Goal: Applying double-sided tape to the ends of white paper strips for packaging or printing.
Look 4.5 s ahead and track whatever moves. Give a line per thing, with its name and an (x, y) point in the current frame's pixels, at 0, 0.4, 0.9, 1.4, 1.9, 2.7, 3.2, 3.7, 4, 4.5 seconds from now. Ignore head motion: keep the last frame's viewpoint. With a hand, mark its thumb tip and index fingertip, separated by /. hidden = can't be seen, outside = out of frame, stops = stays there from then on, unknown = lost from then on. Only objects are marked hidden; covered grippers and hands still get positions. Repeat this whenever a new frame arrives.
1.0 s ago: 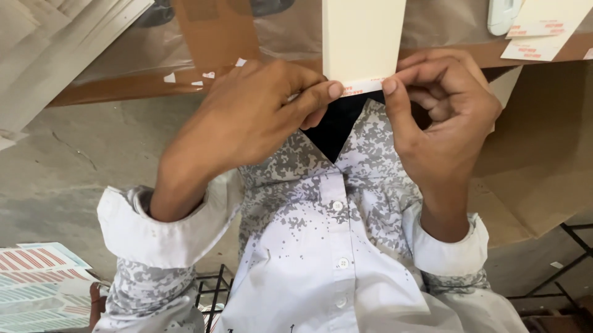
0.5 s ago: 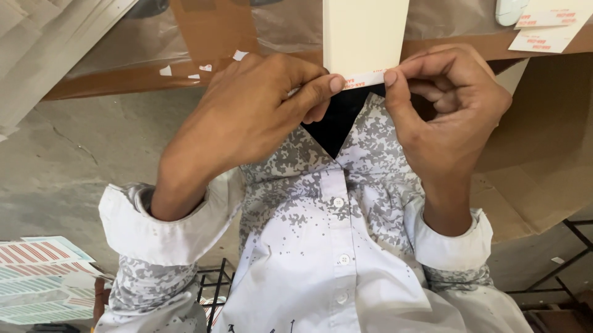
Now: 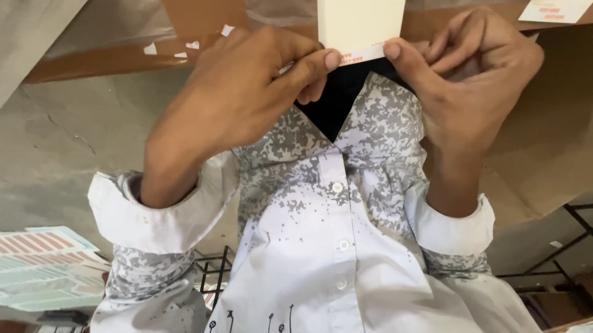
cream paper strip: (361, 28) (361, 28) (361, 28) (361, 28) (361, 28) outside outside outside stops
roll of double-sided tape: hidden hidden hidden hidden (265, 122) (271, 100) (236, 110) (249, 80) (251, 97) hidden
left hand: (335, 61)/(303, 100) (333, 60)/(305, 99) (322, 63)/(313, 96) (324, 94)/(324, 100) (292, 140)/(295, 147) (291, 120)/(301, 134) (258, 133)/(276, 146) (284, 118)/(296, 105) (294, 133)/(300, 127) (320, 91)/(316, 111)
right hand: (404, 48)/(430, 67) (398, 77)/(402, 65) (362, 81)/(344, 63) (360, 114)/(341, 76) (352, 106)/(338, 60) (329, 29)/outside outside (312, 102)/(310, 63) (317, 121)/(324, 109) (384, 92)/(389, 82)

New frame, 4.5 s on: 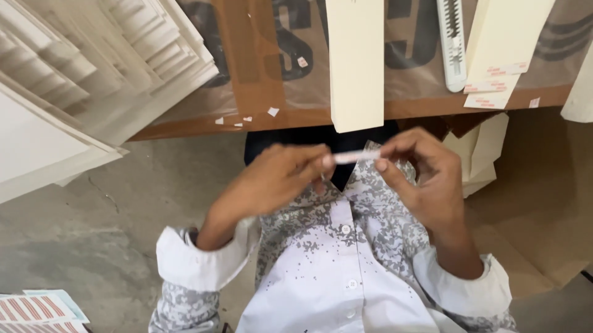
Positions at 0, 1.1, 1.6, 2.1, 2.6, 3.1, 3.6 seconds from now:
left hand: (334, 162)/(329, 173) (343, 125)/(333, 158) (345, 125)/(332, 157) (341, 123)/(329, 154) (330, 124)/(327, 152) (332, 136)/(331, 157) (295, 172)/(311, 187)
right hand: (379, 162)/(382, 155) (382, 119)/(392, 124) (386, 117)/(411, 131) (385, 134)/(376, 118) (367, 139)/(347, 123) (368, 144)/(341, 120) (360, 106)/(405, 60)

